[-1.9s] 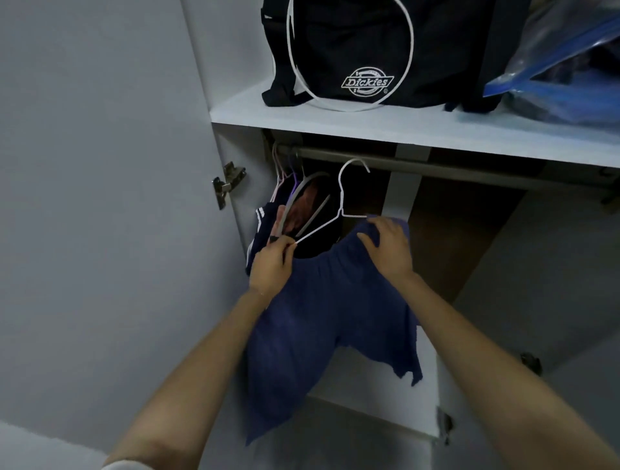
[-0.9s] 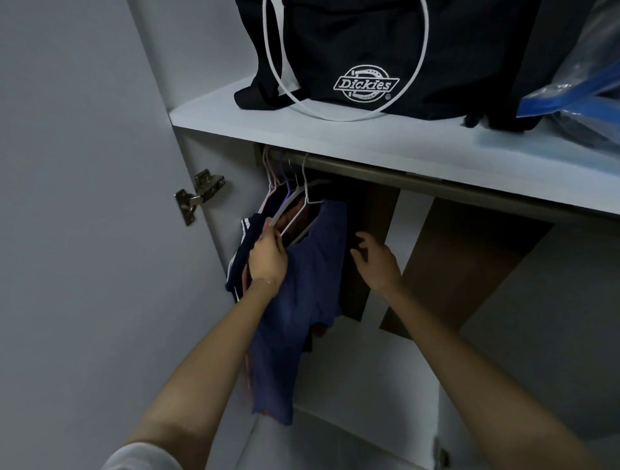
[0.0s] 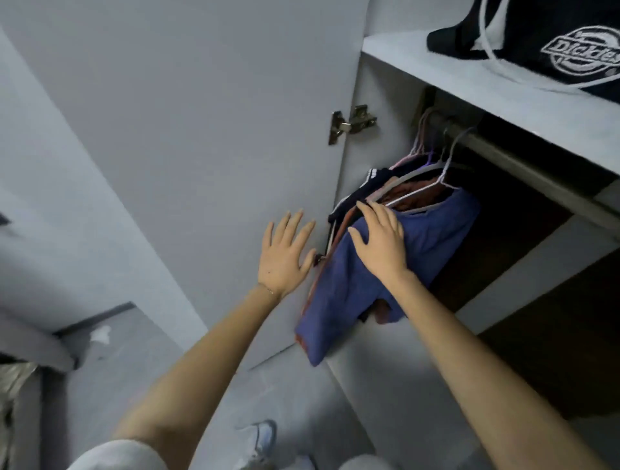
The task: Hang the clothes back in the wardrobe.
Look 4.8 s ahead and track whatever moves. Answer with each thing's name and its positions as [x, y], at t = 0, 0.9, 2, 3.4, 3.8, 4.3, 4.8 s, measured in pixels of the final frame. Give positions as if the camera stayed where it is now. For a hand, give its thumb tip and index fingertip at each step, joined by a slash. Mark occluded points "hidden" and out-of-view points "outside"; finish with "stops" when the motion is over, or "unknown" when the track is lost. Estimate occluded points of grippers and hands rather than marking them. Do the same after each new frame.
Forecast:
left hand: [312, 251]/[310, 226] outside unknown
right hand: [353, 229]/[361, 206] outside unknown

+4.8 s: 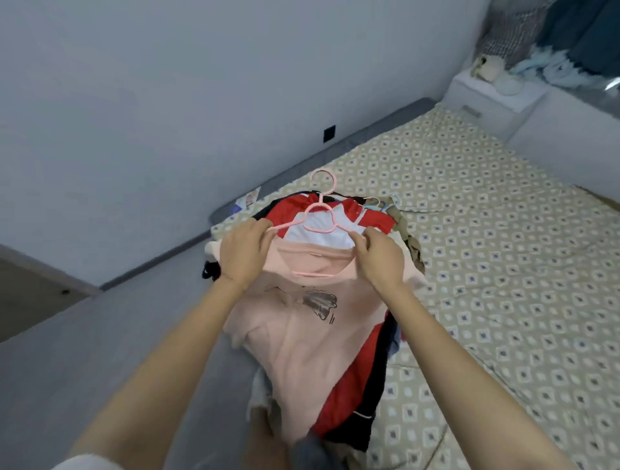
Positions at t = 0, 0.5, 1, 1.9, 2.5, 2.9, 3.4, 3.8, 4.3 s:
pink cartoon T-shirt on a pink hanger: [310, 320] [247, 369] outside outside outside outside outside outside outside
left hand: [272, 227]/[268, 233] [107, 360]/[115, 353] outside unknown
right hand: [353, 231]/[367, 250] [223, 289]/[249, 298] outside unknown

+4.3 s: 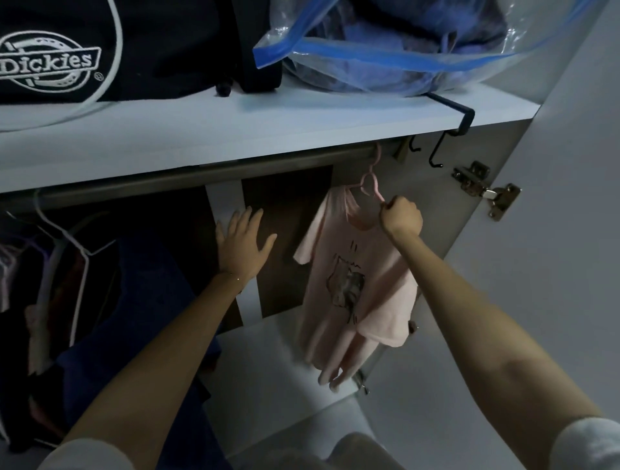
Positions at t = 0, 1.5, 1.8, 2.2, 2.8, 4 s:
pink cartoon T-shirt on a pink hanger: [351, 286] [355, 243] stops
left hand: [272, 233]/[258, 211] [393, 296]/[392, 263] [459, 386]/[457, 344] outside outside unknown
right hand: [386, 205]/[391, 213] [448, 321]/[466, 291] [522, 452]/[546, 411] outside unknown

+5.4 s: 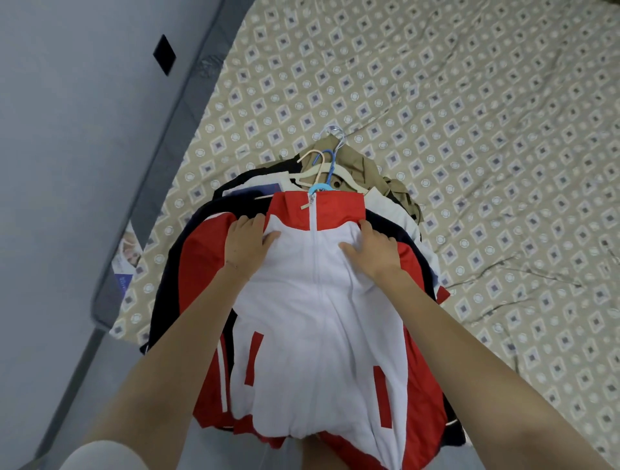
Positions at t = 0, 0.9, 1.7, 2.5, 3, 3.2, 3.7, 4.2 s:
red and white jacket on a blue hanger: [315, 325] outside outside outside outside outside hidden hidden
left hand: [274, 230]/[259, 233] outside unknown
right hand: [343, 241]/[362, 224] [342, 432]/[413, 419] unknown

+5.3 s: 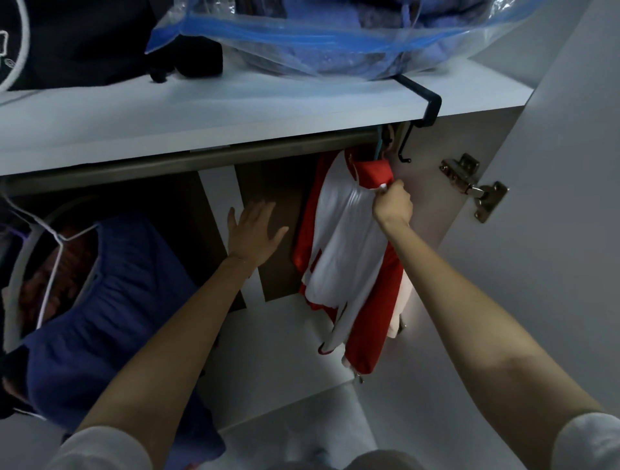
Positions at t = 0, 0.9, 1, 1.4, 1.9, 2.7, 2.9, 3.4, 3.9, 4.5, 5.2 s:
left hand: [284, 225]/[271, 201] [332, 288]/[324, 251] [335, 309]/[329, 269] [388, 393]/[391, 343] outside unknown
right hand: [386, 190]/[391, 193] [376, 296]/[400, 270] [381, 326]/[408, 300] [435, 442]/[474, 408] outside unknown

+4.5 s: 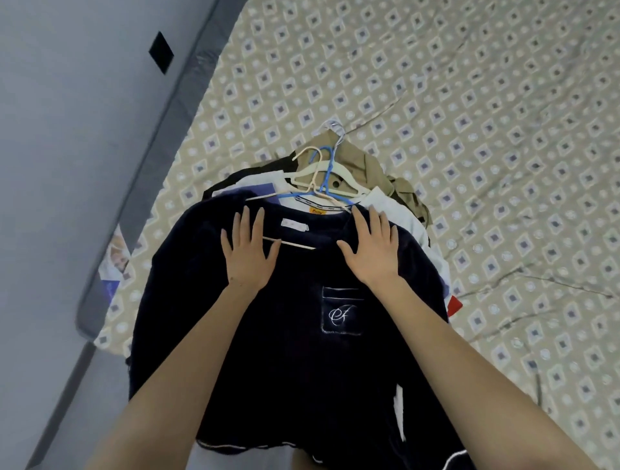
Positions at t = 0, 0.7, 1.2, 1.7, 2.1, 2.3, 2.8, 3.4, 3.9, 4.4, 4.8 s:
navy velvet top on a cream hanger: [295, 334] [291, 333] [313, 385] outside outside outside outside outside outside hidden hidden
left hand: [276, 239]/[257, 210] [258, 209]/[251, 217] [239, 263]/[227, 282] outside unknown
right hand: [342, 238]/[357, 206] [338, 234]/[356, 227] [376, 245]/[397, 264] outside unknown

